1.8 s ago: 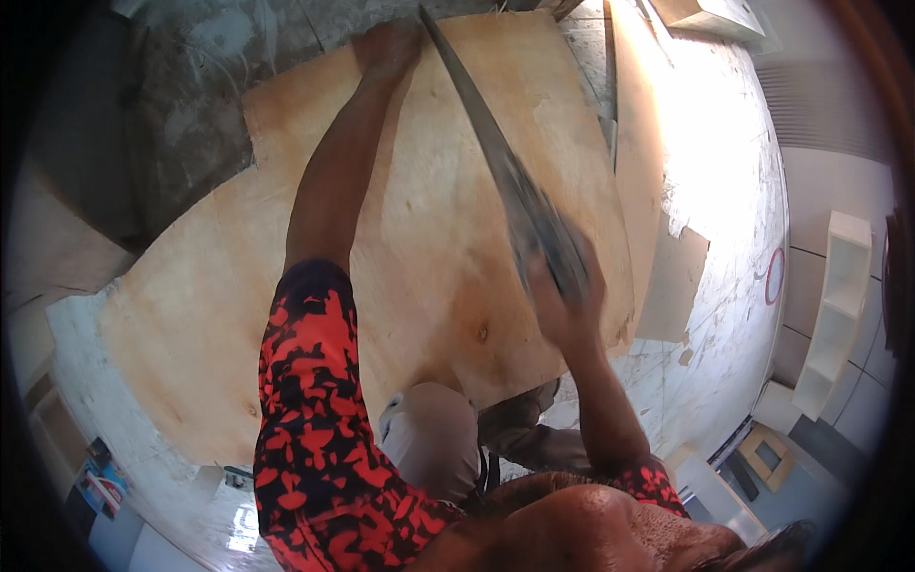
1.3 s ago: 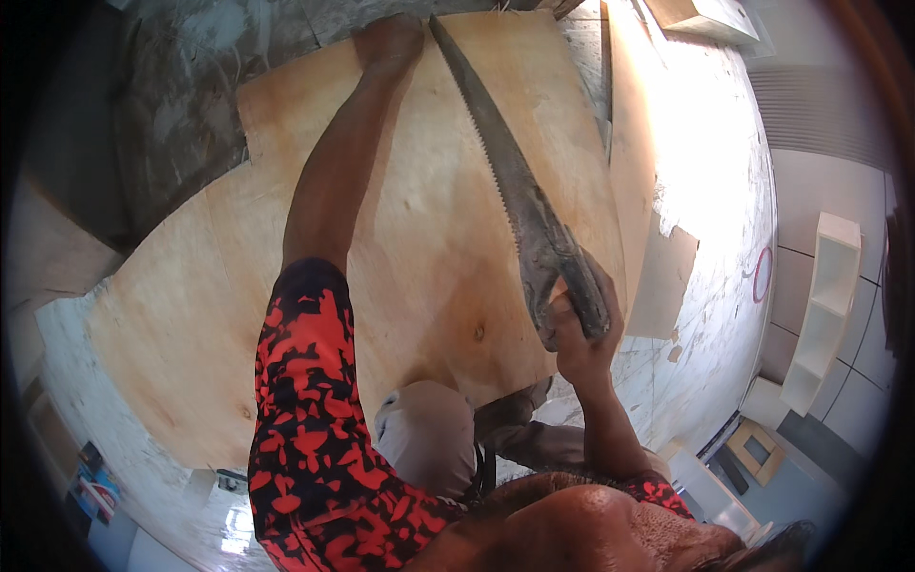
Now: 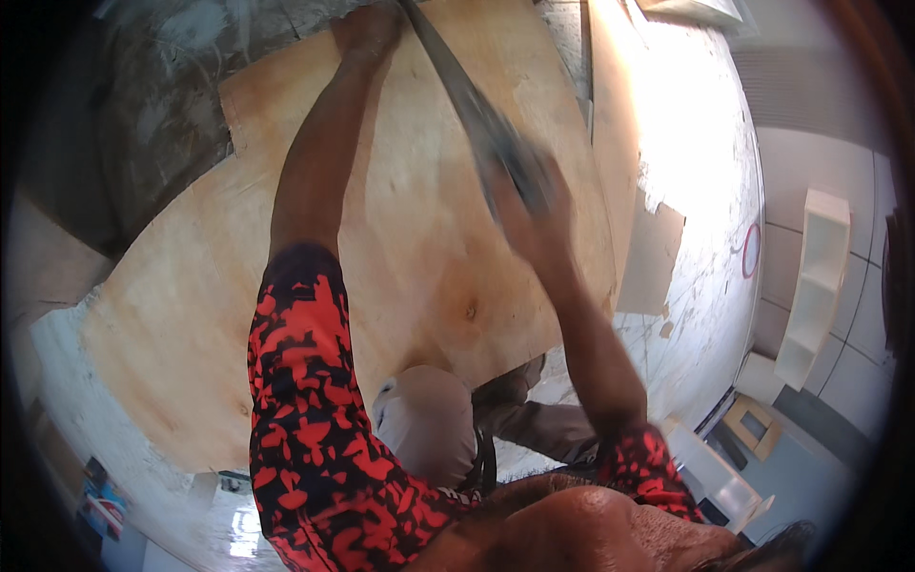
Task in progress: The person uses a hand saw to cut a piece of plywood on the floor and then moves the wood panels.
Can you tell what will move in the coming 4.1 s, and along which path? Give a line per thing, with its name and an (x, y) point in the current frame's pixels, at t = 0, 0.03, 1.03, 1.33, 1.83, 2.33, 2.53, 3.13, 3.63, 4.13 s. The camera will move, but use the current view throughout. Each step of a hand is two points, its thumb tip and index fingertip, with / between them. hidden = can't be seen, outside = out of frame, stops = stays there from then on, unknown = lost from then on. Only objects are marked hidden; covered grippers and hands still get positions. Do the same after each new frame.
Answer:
hand saw: (483, 122) (507, 166) (520, 211) (461, 73) (480, 97) (489, 131) (518, 200) (469, 51) (470, 55) (472, 65)
left hand: outside outside (394, 2)/(381, 3) (398, 7)/outside (409, 10)/(403, 13) (405, 4)/(394, 2) (398, 2)/(385, 3) outside outside outside
right hand: (508, 170)/(526, 139) (524, 219)/(540, 186) (551, 289)/(568, 244) (487, 110)/(505, 74) (491, 130)/(502, 114) (503, 183)/(518, 147) (545, 271)/(556, 239) (504, 96)/(510, 75) (482, 86)/(495, 82) (491, 100)/(506, 75)

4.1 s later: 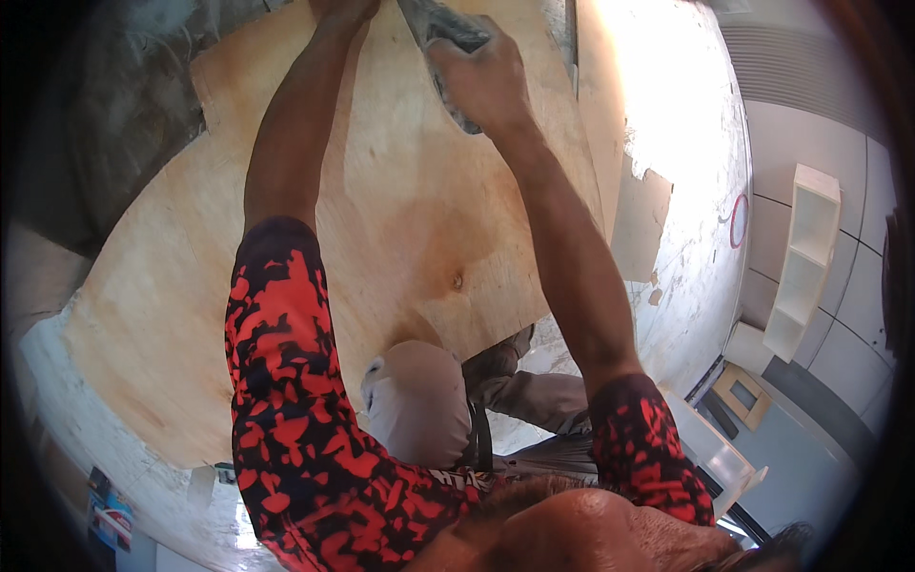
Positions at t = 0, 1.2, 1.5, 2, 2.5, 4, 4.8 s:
hand saw: (432, 26) (515, 223) (442, 53) (451, 71) (447, 81) (469, 127) (499, 161)
right hand: (454, 59)/(468, 34) (550, 307)/(555, 276) (463, 101)/(478, 86) (458, 104)/(474, 90) (451, 122)/(469, 100) (484, 173)/(494, 145) (514, 226)/(523, 199)

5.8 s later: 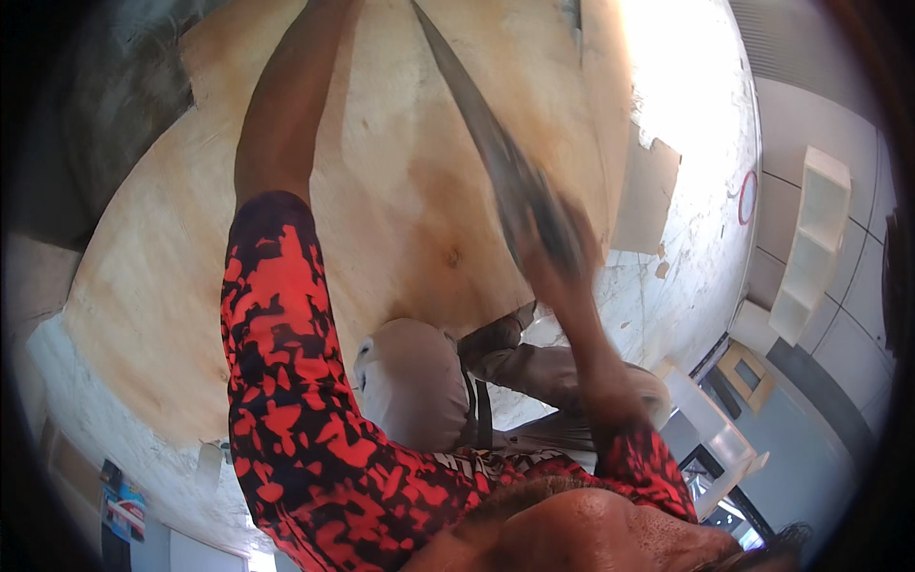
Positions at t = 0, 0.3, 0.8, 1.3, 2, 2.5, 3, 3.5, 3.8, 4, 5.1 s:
hand saw: (503, 164) (467, 73) (461, 63) (444, 63) (435, 61) (441, 72) (441, 99) (451, 107) (437, 79) (457, 183) (440, 152)
large plywood sheet: (372, 166) (375, 160) (340, 188) stops
left hand: outside outside (381, 91)/(355, 57) (361, 129)/(342, 76) (322, 91)/(319, 80) (444, 23)/outside (470, 41)/outside (467, 37)/outside (470, 40)/outside (470, 35)/outside (456, 37)/outside
right hand: (524, 232)/(541, 200) (474, 129)/(489, 96) (461, 125)/(484, 83) (436, 152)/(465, 92) (431, 174)/(452, 103) (420, 173)/(451, 97) (433, 239)/(471, 137) (443, 229)/(476, 135) (437, 227)/(459, 131) (492, 336)/(496, 243) (456, 294)/(469, 205)

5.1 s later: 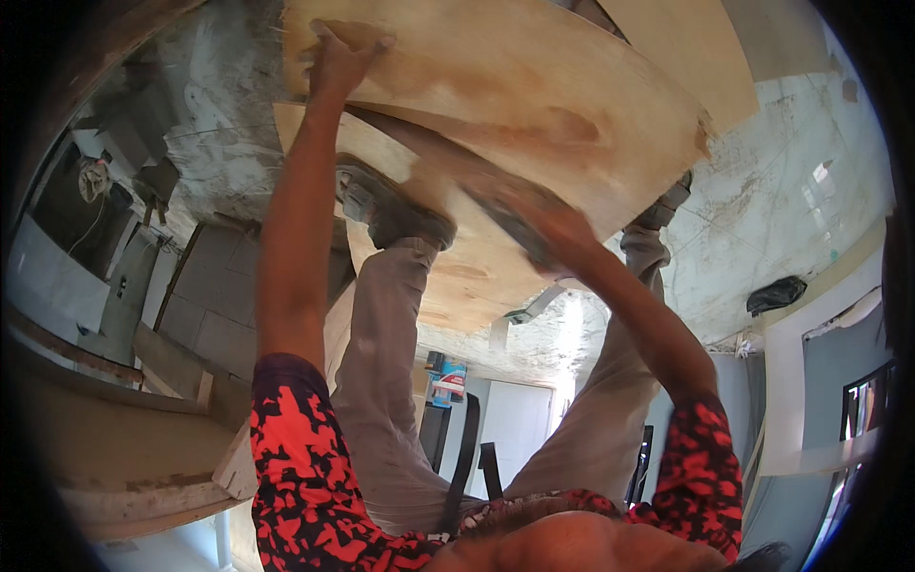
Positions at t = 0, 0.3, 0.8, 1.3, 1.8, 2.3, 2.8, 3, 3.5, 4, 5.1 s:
hand saw: (465, 169) (538, 218) (534, 210) (502, 188) (509, 192) (474, 168) (479, 176) (564, 233) (570, 231) (573, 223) (511, 182)
left hand: (393, 45)/(309, 30) (387, 46)/(304, 36) (378, 47)/(301, 35) (387, 45)/(306, 33) (386, 45)/(314, 29) (378, 40)/(304, 27) (488, 100)/(394, 42) (486, 103)/(392, 47) (485, 98)/(393, 43) (491, 100)/(404, 38) (486, 94)/(404, 35)
right hand: (533, 254)/(504, 200) (609, 299)/(598, 258) (594, 280)/(572, 238) (556, 264)/(541, 215) (580, 284)/(562, 236) (536, 247)/(512, 194) (528, 246)/(506, 188) (635, 318)/(620, 282) (641, 320)/(633, 280) (614, 285)/(605, 247) (557, 255)/(537, 202)

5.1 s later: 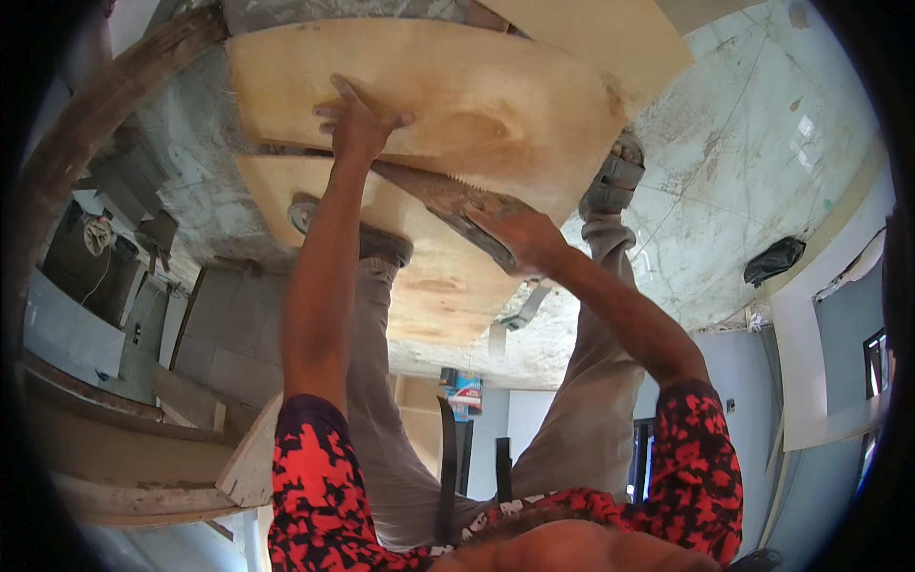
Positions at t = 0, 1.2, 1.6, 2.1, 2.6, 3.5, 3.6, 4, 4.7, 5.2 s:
hand saw: (443, 193) (540, 222) (556, 227) (547, 226) (523, 214) (506, 207) (503, 203) (502, 198) (475, 181) (484, 247)
large plywood sheet: (422, 203) (422, 203) (422, 203) (422, 203) (422, 203) (422, 203) (422, 203) (422, 203) (422, 203) (419, 237)
left hand: (410, 115)/(328, 78) (400, 114)/(323, 78) (405, 116)/(328, 79) (399, 114)/(327, 76) (403, 115)/(332, 78) (380, 144)/(326, 121) (394, 194)/(351, 182) (455, 216)/(406, 213) (521, 217)/(495, 201) (487, 223)/(450, 219)
right hand: (505, 255)/(467, 208) (617, 283)/(607, 257) (626, 290)/(609, 254) (598, 275)/(583, 242) (592, 281)/(574, 238) (572, 265)/(551, 230) (574, 261)/(553, 225) (570, 243)/(546, 213) (548, 207)/(524, 176) (474, 269)/(448, 236)

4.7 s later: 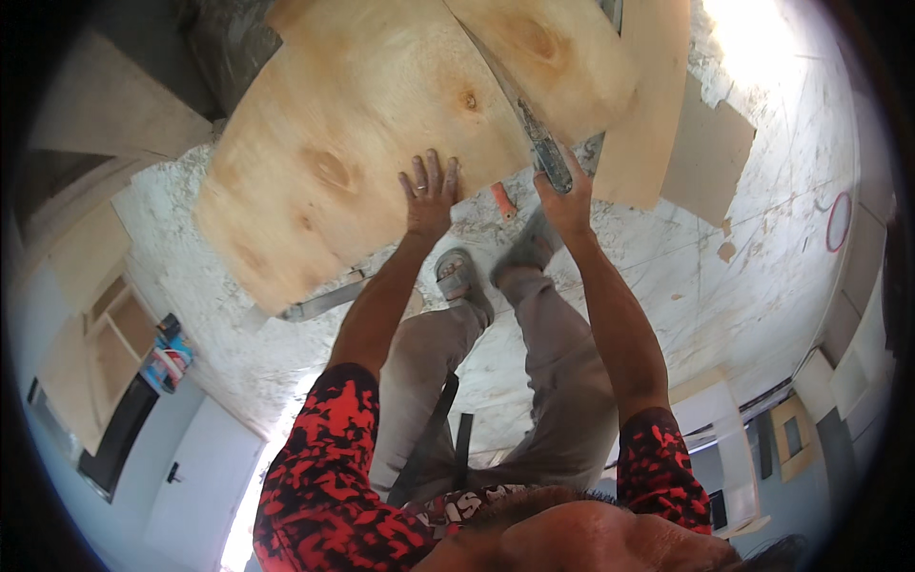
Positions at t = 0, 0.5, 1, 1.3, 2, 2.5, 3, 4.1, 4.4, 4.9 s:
hand saw: (520, 109) (530, 124) (515, 109) (506, 100) (508, 79) (497, 86) (509, 97) (510, 74) (545, 160) (550, 165)
large plywood sheet: (386, 107) (356, 124) (316, 108) (359, 73) (378, 67) stops
left hand: (444, 195)/(450, 160) (431, 165)/(439, 120) (384, 147)/(394, 107) (421, 156)/(425, 119) (443, 9)/outside (438, 17)/outside (442, 20)/outside outside outside outside
right hand: (541, 173)/(551, 140) (531, 118)/(537, 86) (461, 69)/(470, 31) (505, 131)/(524, 92) (528, 126)/(537, 84) (506, 137)/(520, 89) (517, 158)/(530, 110) (523, 136)/(534, 87) (571, 251)/(585, 194) (561, 260)/(582, 194)

